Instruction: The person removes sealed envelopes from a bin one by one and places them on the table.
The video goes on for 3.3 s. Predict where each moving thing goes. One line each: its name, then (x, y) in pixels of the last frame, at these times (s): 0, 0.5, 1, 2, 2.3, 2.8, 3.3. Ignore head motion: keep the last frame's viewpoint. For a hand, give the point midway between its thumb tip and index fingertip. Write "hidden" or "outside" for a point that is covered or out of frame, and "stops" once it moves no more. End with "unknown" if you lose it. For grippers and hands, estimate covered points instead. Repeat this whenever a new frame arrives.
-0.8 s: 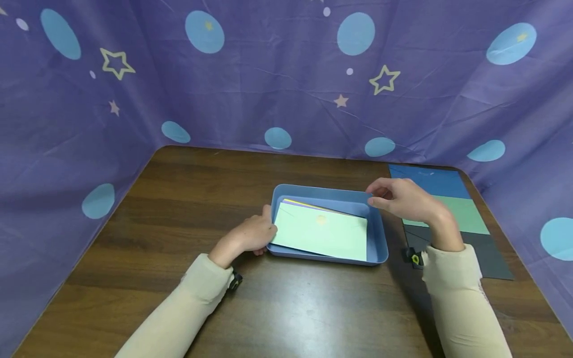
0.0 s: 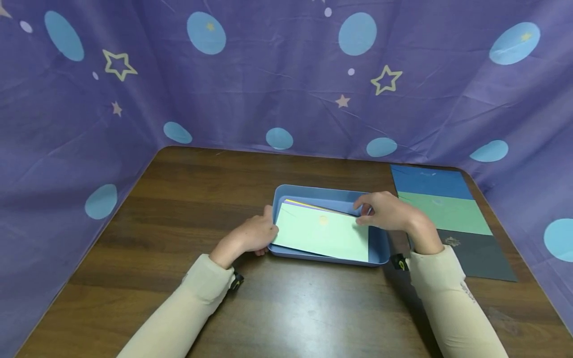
pale mint envelope: (322, 233) (322, 233) (322, 232) (328, 230) (337, 223) (345, 220) hidden
right hand: (348, 216) (350, 218) (350, 218) (359, 218) (366, 210) (374, 206) unknown

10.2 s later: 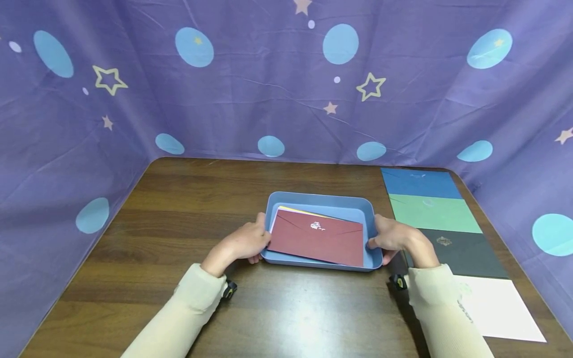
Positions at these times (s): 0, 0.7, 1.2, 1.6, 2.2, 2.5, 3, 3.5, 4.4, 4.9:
maroon envelope: (317, 238) (317, 238) (317, 238) (318, 237) (317, 236) (318, 237) (319, 226) (311, 213) (262, 173) (248, 171)
left hand: (261, 232) (264, 216) (279, 224) (284, 226) (285, 226) (283, 225) (283, 212) (276, 199) (224, 163) (213, 162)

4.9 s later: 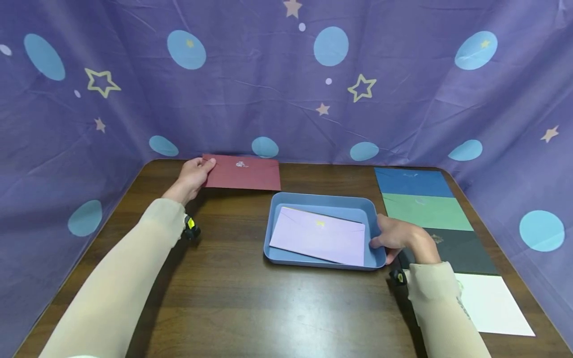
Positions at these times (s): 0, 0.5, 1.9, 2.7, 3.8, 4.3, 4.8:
left hand: (207, 163) (211, 168) (214, 170) (213, 169) (274, 182) (294, 219) (294, 223)

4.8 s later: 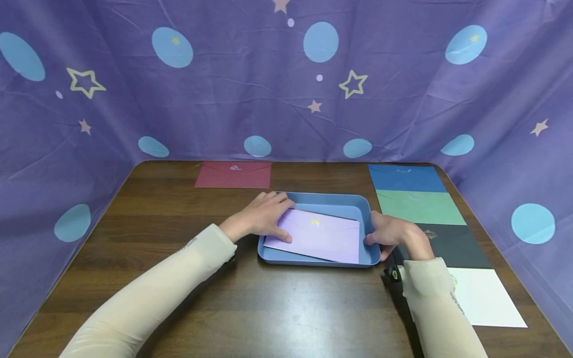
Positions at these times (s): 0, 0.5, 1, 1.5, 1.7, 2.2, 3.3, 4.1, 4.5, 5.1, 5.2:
lavender envelope: (313, 235) (314, 234) (315, 234) (317, 239) (317, 240) (306, 223) (230, 174) (217, 196) (222, 200) (225, 204) (226, 205)
left hand: (287, 223) (287, 222) (286, 220) (282, 225) (281, 226) (274, 212) (192, 164) (183, 178) (189, 187) (188, 192) (189, 193)

